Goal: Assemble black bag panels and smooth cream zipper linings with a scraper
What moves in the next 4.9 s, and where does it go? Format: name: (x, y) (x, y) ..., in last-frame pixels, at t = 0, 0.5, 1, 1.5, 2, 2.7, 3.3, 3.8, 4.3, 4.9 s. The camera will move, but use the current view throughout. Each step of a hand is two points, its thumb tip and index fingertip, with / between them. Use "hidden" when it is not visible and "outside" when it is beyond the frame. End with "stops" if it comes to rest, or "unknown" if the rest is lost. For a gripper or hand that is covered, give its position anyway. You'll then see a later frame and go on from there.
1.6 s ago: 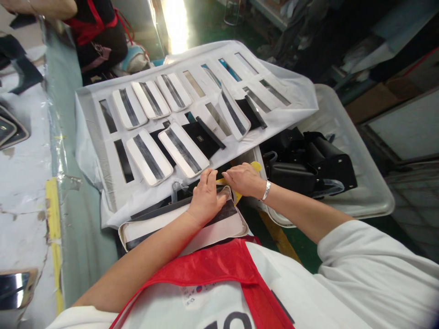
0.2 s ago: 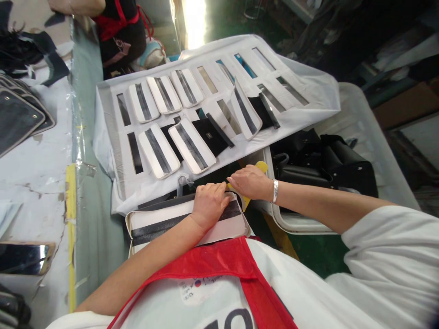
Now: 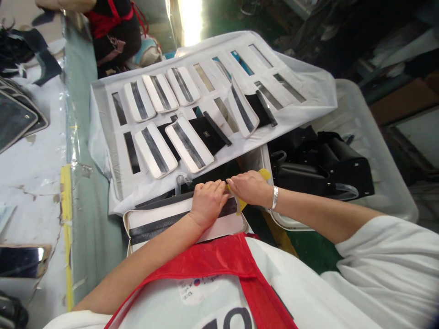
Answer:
yellow plastic scraper: (248, 186) (243, 208) (248, 215) (262, 173) (233, 183) (278, 245) (251, 222) (260, 234) (255, 227) (253, 227)
black bag with striped cream panel: (184, 222) (186, 222) (192, 218) (188, 217) (189, 220) (181, 228) (176, 224) (175, 223) (179, 225) (182, 225)
left hand: (228, 195)/(225, 184) (231, 203)/(229, 186) (229, 183)/(228, 188) (226, 188)/(229, 185) (225, 188)/(228, 187) (242, 244)/(244, 234) (238, 243)/(241, 234) (239, 237)/(238, 236) (243, 239)/(241, 238) (242, 237)/(243, 236)
right hand: (228, 182)/(235, 188) (233, 188)/(239, 196) (238, 192)/(243, 205) (256, 148)/(229, 170) (236, 152)/(233, 176) (286, 242)/(254, 224) (241, 227)/(240, 216) (247, 225)/(241, 217) (248, 239)/(259, 232) (245, 237)/(247, 228)

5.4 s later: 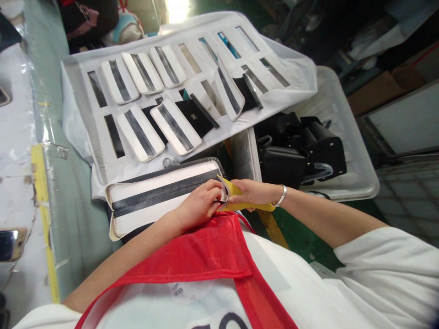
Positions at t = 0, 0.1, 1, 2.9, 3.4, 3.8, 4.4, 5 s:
yellow plastic scraper: (237, 196) (237, 196) (232, 220) (250, 157) (218, 154) (124, 179) (108, 184) (118, 179)
black bag with striped cream panel: (165, 193) (165, 193) (166, 193) (166, 198) (157, 209) hidden hidden (149, 198)
left hand: (219, 203)/(221, 204) (219, 203)/(222, 204) (235, 182)/(237, 172) (217, 219)/(221, 200) (147, 212)/(145, 188) unknown
right hand: (227, 202)/(228, 197) (227, 202)/(228, 197) (214, 203)/(216, 192) (235, 158)/(233, 162) (214, 152)/(213, 159) (130, 190)/(135, 184) (119, 196)/(119, 191) (124, 188)/(129, 184)

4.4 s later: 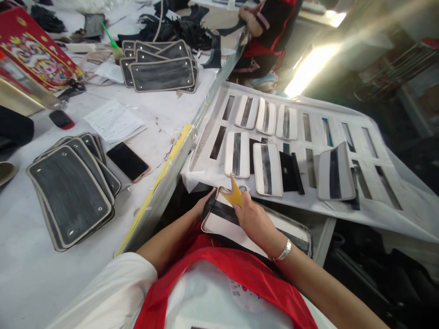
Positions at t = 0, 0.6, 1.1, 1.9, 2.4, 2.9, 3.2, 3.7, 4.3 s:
yellow plastic scraper: (235, 194) (238, 193) (246, 192) (231, 178) (234, 181) (237, 185) (236, 184) (238, 181) (250, 194)
right hand: (234, 207)/(240, 206) (240, 204)/(242, 202) (245, 190)/(251, 189) (211, 179)/(219, 184) (214, 179)/(220, 185) (217, 181)/(221, 186) (216, 182)/(221, 188) (215, 184)/(222, 189) (227, 188)/(232, 191)

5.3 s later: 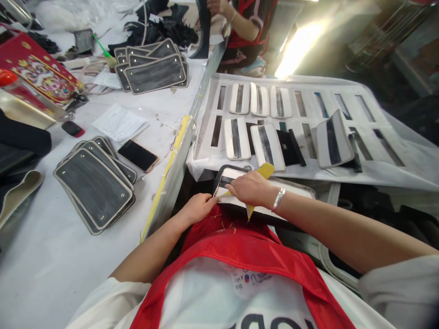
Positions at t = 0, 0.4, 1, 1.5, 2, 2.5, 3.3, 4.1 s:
yellow plastic scraper: (255, 187) (251, 182) (257, 181) (267, 218) (220, 230) (198, 217) (210, 211) (209, 210)
black bag with striped cream panel: (264, 194) (264, 196) (266, 197) (267, 201) (267, 206) (265, 201) (271, 194) (274, 194)
left hand: (219, 198)/(212, 209) (216, 188)/(211, 203) (224, 183)/(213, 190) (212, 181)/(212, 192) (218, 191)/(211, 192) (204, 183)/(215, 186) (206, 179)/(219, 177) (217, 178)/(225, 176)
right hand: (226, 186)/(237, 190) (222, 188)/(233, 191) (229, 185)/(239, 186) (265, 211)/(254, 207) (220, 218)/(220, 222) (206, 213)/(206, 227) (212, 207)/(215, 221) (213, 207)/(211, 216)

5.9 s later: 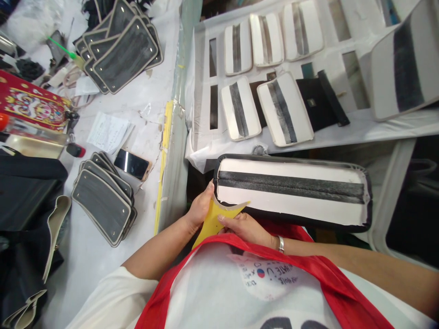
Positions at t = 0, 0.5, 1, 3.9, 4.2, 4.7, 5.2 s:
yellow plastic scraper: hidden (222, 214) (225, 212) hidden outside outside outside
black bag with striped cream panel: (291, 189) (294, 185) (300, 189) (266, 193) (271, 192) (274, 191) (275, 198)
left hand: (213, 183)/(225, 180) (214, 180)/(225, 178) (233, 177)/(225, 156) (216, 173)/(221, 161) (232, 178)/(231, 157) (342, 208)/(346, 178) (346, 207)/(352, 176)

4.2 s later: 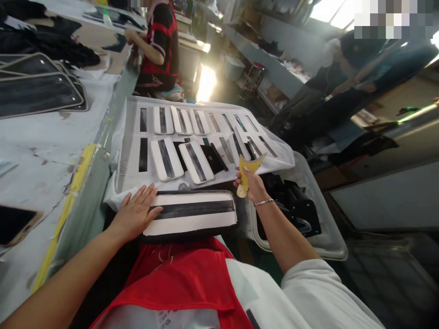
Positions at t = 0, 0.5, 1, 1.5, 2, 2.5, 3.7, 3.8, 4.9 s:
yellow plastic scraper: (246, 174) (255, 183) (250, 183) (236, 173) (236, 166) (239, 171) stops
left hand: (160, 206)/(159, 190) (226, 211)/(225, 195) (226, 210)/(226, 193) (223, 232)/(222, 210) (234, 230)/(235, 217) (234, 231)/(233, 221) (230, 201)/(222, 196) (230, 201)/(222, 196) (228, 201)/(225, 189)
right hand: (241, 167)/(238, 168) (247, 183)/(246, 179) (243, 182)/(243, 177) (233, 173)/(231, 176) (237, 174)/(239, 172) (236, 229)/(243, 226) (232, 236)/(236, 234) (232, 237)/(236, 234) (230, 232)/(230, 228)

